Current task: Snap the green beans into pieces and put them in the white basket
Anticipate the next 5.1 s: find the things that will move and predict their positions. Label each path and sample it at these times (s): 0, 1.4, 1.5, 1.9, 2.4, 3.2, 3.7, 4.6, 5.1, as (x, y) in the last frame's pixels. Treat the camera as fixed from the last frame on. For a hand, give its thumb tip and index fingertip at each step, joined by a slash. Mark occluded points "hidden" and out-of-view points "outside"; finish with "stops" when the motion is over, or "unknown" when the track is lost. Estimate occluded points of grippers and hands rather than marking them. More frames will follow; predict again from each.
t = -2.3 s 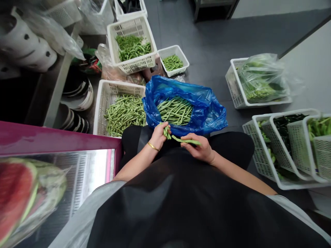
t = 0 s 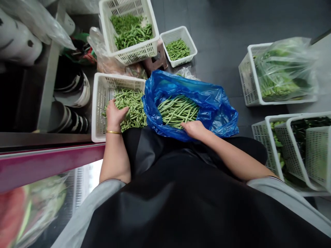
bunch of green bean pieces: hidden (188, 149) (188, 149) (183, 149) (179, 140) (167, 124) (175, 140) (178, 144) (170, 141)
long green bean: hidden hidden hidden hidden hidden (169, 109) (182, 133) hidden hidden
left hand: (127, 108)/(119, 100) (189, 151)/(184, 162) (186, 146)/(181, 157) (189, 146)/(183, 152) (186, 144)/(180, 145) (180, 120)/(176, 122) (187, 140)/(187, 142) (189, 150)/(185, 150) (182, 136)/(177, 138)
right hand: (186, 128)/(184, 128) (203, 143)/(193, 138) (193, 155)/(187, 148) (186, 148)/(191, 148) (192, 155)/(193, 159) (177, 130)/(178, 136) (186, 161)/(186, 157) (187, 152)/(194, 154) (192, 146)/(193, 143)

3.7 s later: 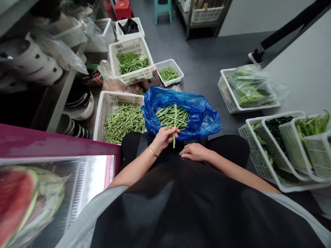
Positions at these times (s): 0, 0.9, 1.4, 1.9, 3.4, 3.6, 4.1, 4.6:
bunch of green bean pieces: (170, 131) (173, 136) (166, 134) (163, 131) (170, 141) (169, 138) (171, 132) (178, 138)
left hand: (179, 129)/(180, 133) (183, 139)/(180, 142) (175, 127)/(172, 132) (171, 125)/(170, 130) (175, 126)/(174, 135) (176, 127)/(175, 134) (184, 134)/(180, 133) (183, 142)/(180, 142)
right hand: (182, 154)/(182, 152) (181, 142)/(187, 144) (185, 139)/(187, 138) (169, 109)/(169, 110) (185, 134)/(185, 134) (180, 138)/(181, 139) (179, 141)/(183, 143) (182, 139)/(185, 141)

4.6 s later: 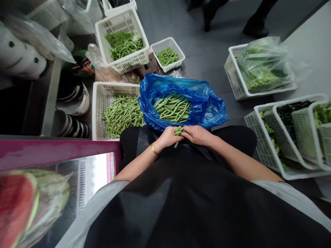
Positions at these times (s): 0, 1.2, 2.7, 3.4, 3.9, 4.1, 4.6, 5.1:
bunch of green bean pieces: (178, 134) (168, 128) (174, 134) (170, 131) (174, 138) (164, 124) (166, 126) (174, 131)
long green bean: hidden (178, 118) (186, 123) (179, 123) hidden hidden hidden hidden
left hand: (184, 138)/(180, 137) (177, 121)/(176, 123) (182, 132)/(180, 133) (178, 129)/(178, 126) (176, 145)/(180, 142) (166, 124)/(172, 121) (175, 122)/(174, 123) (186, 132)/(182, 127)
right hand: (182, 134)/(186, 137) (181, 119)/(178, 118) (182, 129)/(183, 133) (184, 125)/(185, 127) (185, 144)/(194, 150) (187, 135)/(195, 136) (192, 100)/(195, 102) (186, 144)/(186, 145)

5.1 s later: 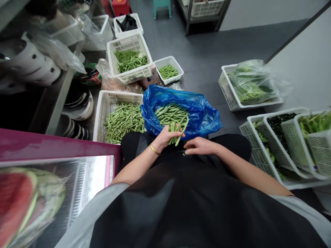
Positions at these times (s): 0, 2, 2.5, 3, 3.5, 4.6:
bunch of green bean pieces: hidden hidden hidden (185, 131) (182, 135) (173, 133)
left hand: (184, 134)/(181, 130) (127, 112)/(118, 100) (168, 114)/(174, 122) (182, 123)/(183, 128) (184, 138)/(185, 144) (167, 127)/(167, 133)
right hand: (184, 147)/(184, 148) (174, 117)/(174, 117) (176, 107)/(175, 108) (189, 134)/(191, 136) (192, 123)/(188, 125) (176, 134)/(181, 136)

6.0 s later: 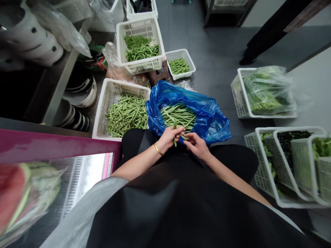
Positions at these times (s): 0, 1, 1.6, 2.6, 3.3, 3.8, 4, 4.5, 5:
bunch of green bean pieces: (175, 133) (179, 152) (166, 137) (170, 144) (177, 135) (176, 143) (177, 151) (169, 142) (173, 138)
long green bean: (184, 137) (193, 142) (186, 146) hidden hidden hidden hidden hidden hidden
long green bean: hidden hidden hidden hidden (187, 137) (170, 127) (188, 132) (187, 143) (183, 141)
left hand: (186, 127)/(184, 130) (190, 153)/(193, 154) (173, 127)/(175, 135) (178, 137)/(177, 140) (188, 126)/(186, 130) (184, 130)/(182, 132) (189, 145)/(189, 148) (177, 129)/(175, 135) (186, 140)/(180, 136)
right hand: (184, 143)/(183, 137) (194, 133)/(194, 134) (188, 142)/(185, 142) (189, 143)/(190, 144) (190, 138)/(186, 136) (210, 133)/(203, 139) (196, 150)/(194, 148) (187, 144)/(185, 144) (178, 147)/(178, 149)

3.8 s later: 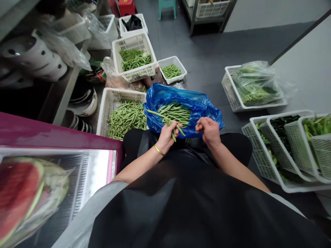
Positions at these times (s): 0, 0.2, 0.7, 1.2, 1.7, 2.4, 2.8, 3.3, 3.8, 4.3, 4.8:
bunch of green bean pieces: (172, 133) (173, 139) (166, 134) (169, 129) (177, 137) (163, 127) (175, 130) (173, 133) (167, 133) (171, 142) (167, 131)
long green bean: (165, 119) (181, 121) (181, 131) (179, 133) hidden hidden hidden hidden hidden hidden hidden
long green bean: hidden hidden hidden hidden hidden hidden (182, 116) (168, 123) (164, 114) (187, 128) (185, 129)
left hand: (178, 120)/(177, 123) (183, 132)/(184, 135) (172, 122)/(171, 127) (180, 129)/(176, 127) (185, 142)/(181, 140) (173, 126)/(168, 127) (186, 127)/(182, 130) (184, 132)/(181, 134) (178, 127)/(175, 129) (183, 139)/(179, 142) (176, 121)/(172, 124)
right hand: (200, 118)/(195, 126) (190, 136)/(189, 136) (181, 131)/(180, 133) (175, 139)/(175, 141) (182, 135)/(186, 142) (174, 106)/(175, 107) (180, 110)/(184, 112) (179, 147)/(187, 151) (191, 125)/(191, 133) (186, 129)/(190, 128) (178, 131)/(181, 134)

